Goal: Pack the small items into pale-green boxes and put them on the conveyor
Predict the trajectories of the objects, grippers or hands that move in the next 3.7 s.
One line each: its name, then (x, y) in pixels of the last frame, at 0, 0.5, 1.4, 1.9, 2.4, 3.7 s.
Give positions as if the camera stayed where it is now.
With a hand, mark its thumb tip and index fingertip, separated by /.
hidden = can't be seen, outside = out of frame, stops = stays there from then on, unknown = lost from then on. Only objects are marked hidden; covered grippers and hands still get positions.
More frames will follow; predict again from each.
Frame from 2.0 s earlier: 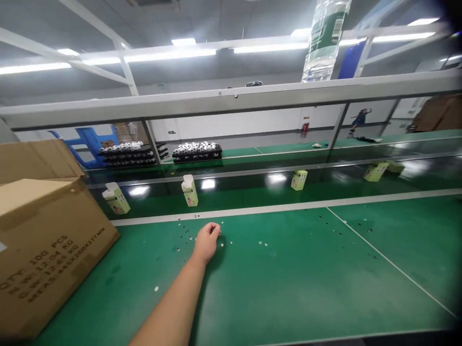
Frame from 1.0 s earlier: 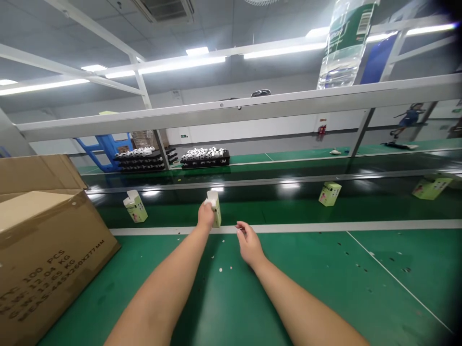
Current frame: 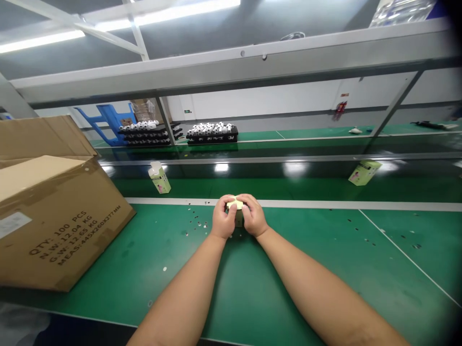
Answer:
small pale-green box: (235, 211) (236, 211) (236, 212) (271, 177) (281, 177) (281, 177)
small pale-green box: (160, 178) (160, 178) (160, 178) (160, 178) (204, 175) (274, 207)
left hand: (233, 204)/(233, 202) (230, 201)/(233, 202) (231, 205)/(232, 201) (234, 205)/(231, 198) (195, 169)/(195, 169) (224, 206)/(230, 206)
right hand: (242, 207)/(236, 201) (238, 205)/(235, 203) (236, 210)/(235, 202) (269, 185)/(277, 168) (257, 202)/(257, 190) (241, 212)/(235, 207)

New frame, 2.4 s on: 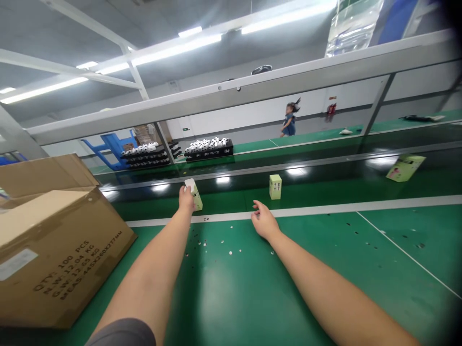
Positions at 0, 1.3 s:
small pale-green box: (194, 196) (232, 232)
left hand: (192, 187)/(192, 186) (220, 221)/(227, 221)
right hand: (254, 214)/(254, 201) (237, 226)/(231, 221)

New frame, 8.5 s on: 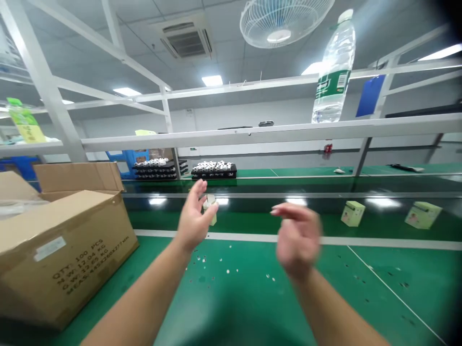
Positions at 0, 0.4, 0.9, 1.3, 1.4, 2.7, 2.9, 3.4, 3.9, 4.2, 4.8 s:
small pale-green box: (211, 210) (218, 205) (246, 224) (244, 224) (245, 226) (246, 225) (245, 224) (264, 205) (270, 199) stops
left hand: (215, 205)/(201, 183) (223, 210)/(213, 202) (247, 229)/(247, 222) (240, 227)/(239, 221) (239, 227)/(239, 224) (239, 227)/(240, 228) (236, 226)/(237, 224) (231, 246)/(232, 246) (235, 237)/(237, 230) (240, 253)/(240, 236) (238, 248)/(241, 241)

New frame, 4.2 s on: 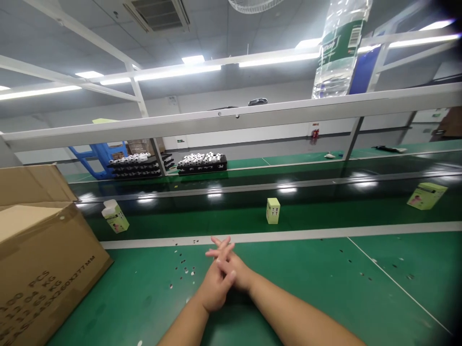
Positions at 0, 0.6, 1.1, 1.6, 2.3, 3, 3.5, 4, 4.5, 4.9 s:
small pale-green box: (115, 217) (115, 217) (115, 217) (115, 217) (115, 217) (115, 217) (115, 217) (179, 211) (225, 238) (211, 245)
left hand: (234, 269)/(233, 245) (231, 262)/(234, 251) (232, 262)/(235, 250) (232, 262)/(235, 250) (232, 262)/(235, 250) (233, 263)/(235, 250) (228, 254)/(219, 234) (184, 203)/(174, 204) (223, 233)/(226, 233) (218, 235)/(228, 232)
right hand: (216, 262)/(209, 255) (214, 262)/(212, 259) (214, 261)/(212, 259) (215, 261)/(211, 258) (214, 260)/(212, 260) (214, 261)/(212, 261) (219, 249)/(216, 239) (224, 237)/(222, 242) (235, 232)/(224, 234) (228, 235)/(227, 227)

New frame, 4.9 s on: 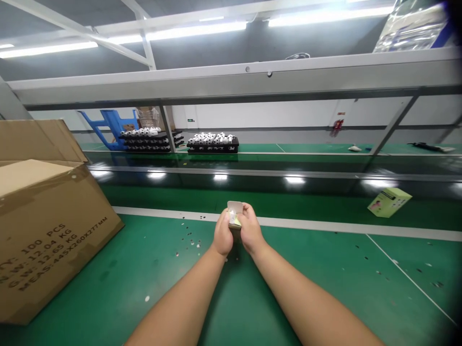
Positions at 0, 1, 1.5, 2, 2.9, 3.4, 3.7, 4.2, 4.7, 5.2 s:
small pale-green box: (235, 218) (241, 224) (243, 222) (263, 197) (294, 191) stops
left hand: (227, 213)/(238, 212) (230, 216)/(235, 216) (230, 217)/(232, 217) (227, 233)/(222, 223) (235, 236)/(239, 221) (247, 249)/(249, 232) (247, 249)/(249, 234) (247, 248)/(249, 238) (245, 245)/(248, 237) (245, 244)/(248, 236)
right hand: (238, 215)/(237, 207) (238, 218)/(239, 214) (241, 221)/(240, 214) (265, 190)/(264, 184) (218, 237)/(224, 213) (223, 243)/(221, 243) (224, 242)/(223, 244) (224, 242)/(222, 243) (225, 241)/(219, 238) (225, 242)/(219, 237)

